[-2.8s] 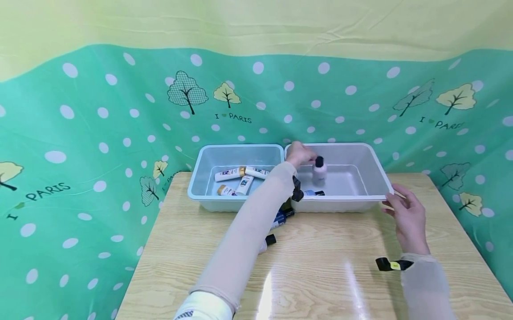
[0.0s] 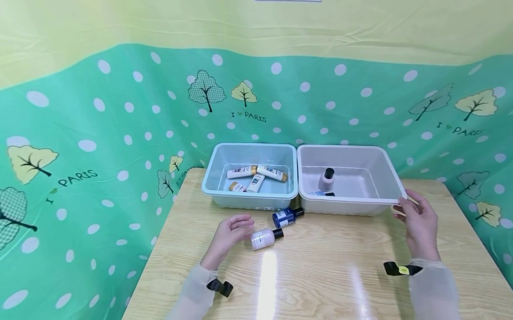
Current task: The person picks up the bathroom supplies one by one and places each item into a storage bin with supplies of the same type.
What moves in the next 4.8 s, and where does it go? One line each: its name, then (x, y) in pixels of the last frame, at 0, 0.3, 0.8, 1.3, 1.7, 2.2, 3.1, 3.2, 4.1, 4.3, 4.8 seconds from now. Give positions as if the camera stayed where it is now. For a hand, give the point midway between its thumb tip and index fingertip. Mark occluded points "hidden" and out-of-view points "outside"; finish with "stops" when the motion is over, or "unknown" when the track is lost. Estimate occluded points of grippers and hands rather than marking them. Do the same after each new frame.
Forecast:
pale pink bottle with black cap: (266, 238) (266, 238) (264, 236) (266, 236) (267, 236) (274, 230) (292, 210) (295, 205) (317, 164) (324, 159) (337, 154)
left hand: (247, 224) (246, 229) (253, 238) (253, 236) (254, 234) (258, 230) (275, 208) (277, 203) (302, 161) (311, 155) (327, 149)

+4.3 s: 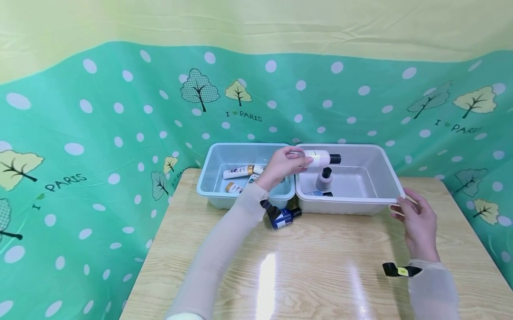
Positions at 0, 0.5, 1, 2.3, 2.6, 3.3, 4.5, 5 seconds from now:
pale pink bottle with black cap: (321, 159) (334, 153) (336, 154) (345, 186) stops
left hand: (307, 155) (324, 148) (328, 148) (324, 147) (310, 162) (279, 209) (273, 221) (273, 223)

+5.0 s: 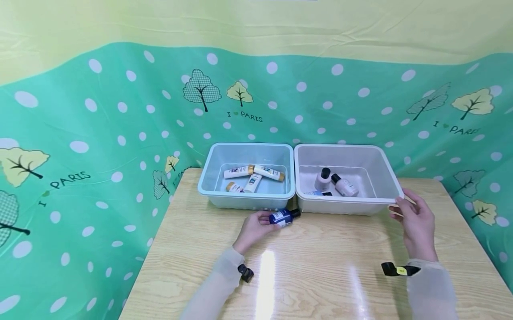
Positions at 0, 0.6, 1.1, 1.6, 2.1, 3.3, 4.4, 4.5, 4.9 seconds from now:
dark blue bottle with black cap: (284, 217) (285, 224) (293, 227) (303, 219) (309, 195) (350, 144) (333, 167) (335, 178) (335, 178)
left hand: (273, 222) (272, 224) (279, 227) (285, 218) (291, 193) (336, 139) (330, 153) (330, 151) (327, 147)

